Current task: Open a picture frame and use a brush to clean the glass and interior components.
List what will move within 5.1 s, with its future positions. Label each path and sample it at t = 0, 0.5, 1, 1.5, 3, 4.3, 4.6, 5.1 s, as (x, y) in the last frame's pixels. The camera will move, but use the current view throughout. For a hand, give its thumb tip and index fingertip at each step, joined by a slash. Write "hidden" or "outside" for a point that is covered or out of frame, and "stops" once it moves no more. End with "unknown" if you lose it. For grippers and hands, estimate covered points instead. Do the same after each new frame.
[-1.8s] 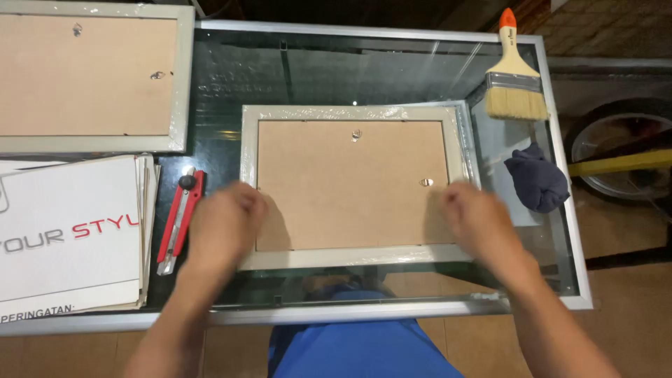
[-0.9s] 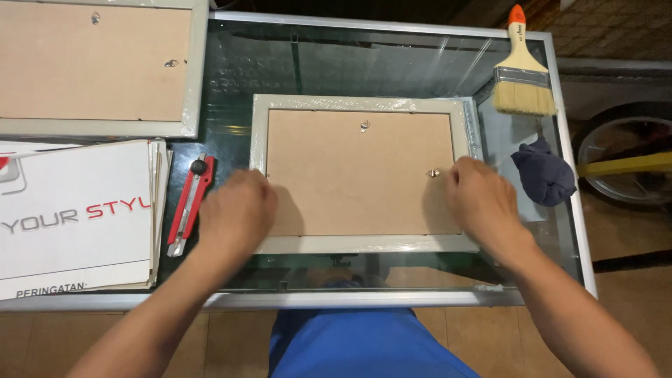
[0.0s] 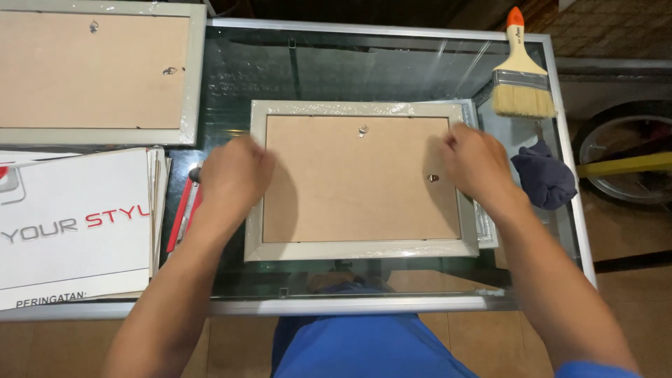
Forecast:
pale gray picture frame with glass: (361, 178) (358, 177) (359, 182) (358, 185) (360, 178) (365, 198) stops
brown backing board with metal hangers: (360, 177) (358, 177) (359, 182) (358, 184) (360, 178) (361, 195) stops
left hand: (263, 161)/(261, 163) (302, 119)/(300, 110) (305, 111)/(298, 117) (310, 238)/(302, 239) (272, 120)/(269, 106) (264, 114)/(262, 109) stops
right hand: (445, 145)/(448, 149) (409, 120)/(412, 115) (416, 118)/(418, 123) (410, 248)/(413, 244) (440, 123)/(439, 110) (368, 158)/(372, 157) (366, 153)/(369, 152) (364, 151)/(374, 155)

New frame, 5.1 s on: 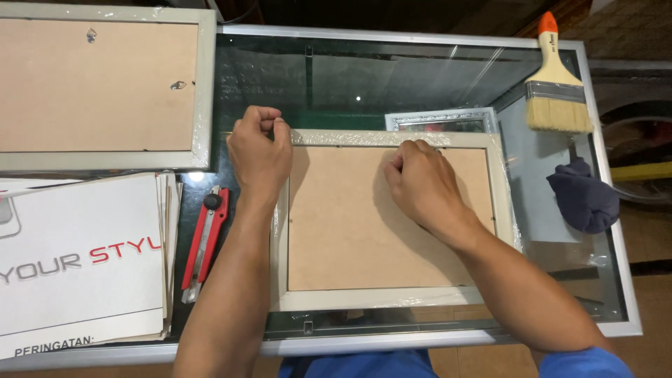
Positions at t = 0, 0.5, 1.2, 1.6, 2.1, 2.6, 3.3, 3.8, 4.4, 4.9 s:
brown backing board with metal hangers: (390, 216) (388, 217) (412, 194) (400, 41) (382, 84) (379, 85) (379, 75) stops
clear plastic film sheet: hidden hidden (385, 217) (385, 217) (385, 217) (385, 217) (383, 205) (392, 91) (369, 88) (373, 84)
left hand: (277, 126)/(279, 121) (275, 129)/(276, 124) (268, 122)/(272, 116) (270, 125)/(272, 122) (279, 126)/(281, 124) (295, 129)/(286, 127) (315, 259)/(309, 242) (333, 37)/(314, 16) (315, 111)/(294, 77) (321, 114)/(287, 69)
right hand: (390, 170)/(399, 173) (410, 170)/(397, 170) (451, 161)/(448, 163) (512, 17)/(522, 9) (398, 39)/(395, 39) (395, 44)/(400, 27) (449, 253)/(454, 245) (534, 55)/(568, 16) (429, 108)/(448, 76) (436, 118)/(443, 88)

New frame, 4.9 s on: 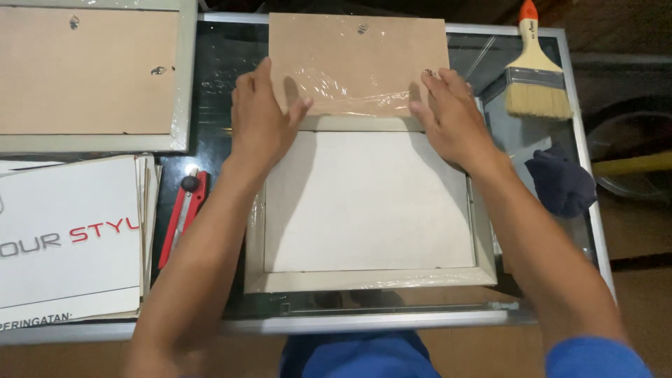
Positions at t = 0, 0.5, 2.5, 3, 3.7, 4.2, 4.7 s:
pale gray picture frame with glass: (370, 201) (370, 201) (382, 195) (383, 205) (381, 195) (379, 191) (378, 190)
wide paintbrush with orange-tipped handle: (533, 64) (533, 64) (533, 64) (533, 64) (531, 46) (514, 19) (400, 127)
left hand: (303, 104)/(267, 59) (312, 212)/(277, 140) (280, 111)/(276, 108) (285, 109)/(281, 105) (279, 108)/(273, 113) stops
right hand: (417, 107)/(425, 77) (402, 209)/(430, 166) unknown

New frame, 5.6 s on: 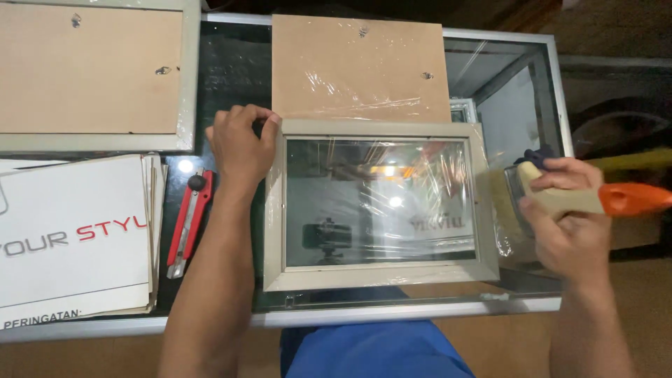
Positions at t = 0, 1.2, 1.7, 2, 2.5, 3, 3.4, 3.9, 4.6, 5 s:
wide paintbrush with orange-tipped handle: (567, 201) (365, 223) (312, 211) (307, 137) (330, 124) (346, 185) (363, 256) (392, 143) (421, 173) (444, 141)
left hand: (275, 121)/(272, 123) (278, 126)/(274, 126) (273, 122)/(273, 117) (273, 121)/(273, 115) (287, 130)/(280, 127) (287, 128)/(279, 126) (287, 127)/(277, 126) stops
right hand: (520, 213)/(532, 193) (362, 243)/(370, 230) (319, 234)/(346, 216) (314, 158)/(310, 139) (328, 157)/(326, 134) (349, 212)/(346, 196) (377, 261)/(364, 247) (393, 160)/(384, 143) (421, 192)/(411, 178) (429, 171)/(423, 150)

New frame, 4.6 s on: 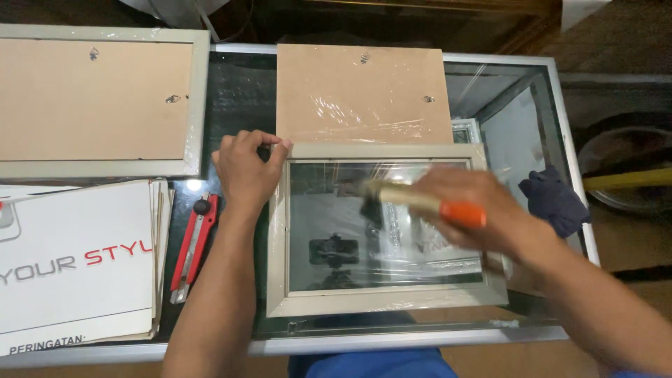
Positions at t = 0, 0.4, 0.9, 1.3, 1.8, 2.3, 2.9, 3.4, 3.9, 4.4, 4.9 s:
wide paintbrush with orange-tipped handle: (412, 201) (432, 169) (449, 299) (447, 173) (489, 169) (528, 297) (365, 259) (533, 251) (366, 213) (411, 187) (502, 164)
right hand: (420, 211)/(409, 198) (428, 191)/(422, 169) (457, 306)/(440, 294) (451, 179)/(447, 177) (491, 192)/(480, 176) (515, 304)/(498, 287) (353, 267)/(345, 231) (507, 258)/(502, 226) (352, 223)/(349, 186) (382, 193)/(388, 157) (481, 172)/(478, 139)

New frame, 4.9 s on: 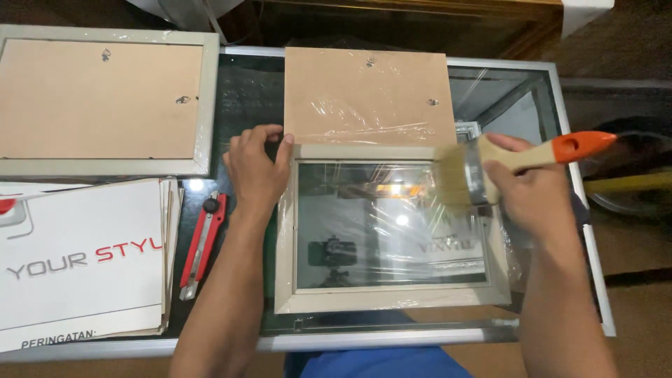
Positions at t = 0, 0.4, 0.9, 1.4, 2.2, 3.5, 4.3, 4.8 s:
wide paintbrush with orange-tipped handle: (509, 163) (460, 220) (468, 118) (431, 145) (411, 185) (341, 220) (404, 167) (429, 166)
left hand: (291, 141)/(282, 134) (438, 246)/(442, 212) (449, 153)/(452, 120) (425, 163)/(420, 151) (407, 200)/(395, 189) (332, 228)/(329, 217) (393, 186)/(387, 175) (427, 188)/(413, 178)
right hand: (488, 171)/(486, 138) (471, 223)/(461, 215) (477, 138)/(473, 156) (474, 136)/(462, 146) stops

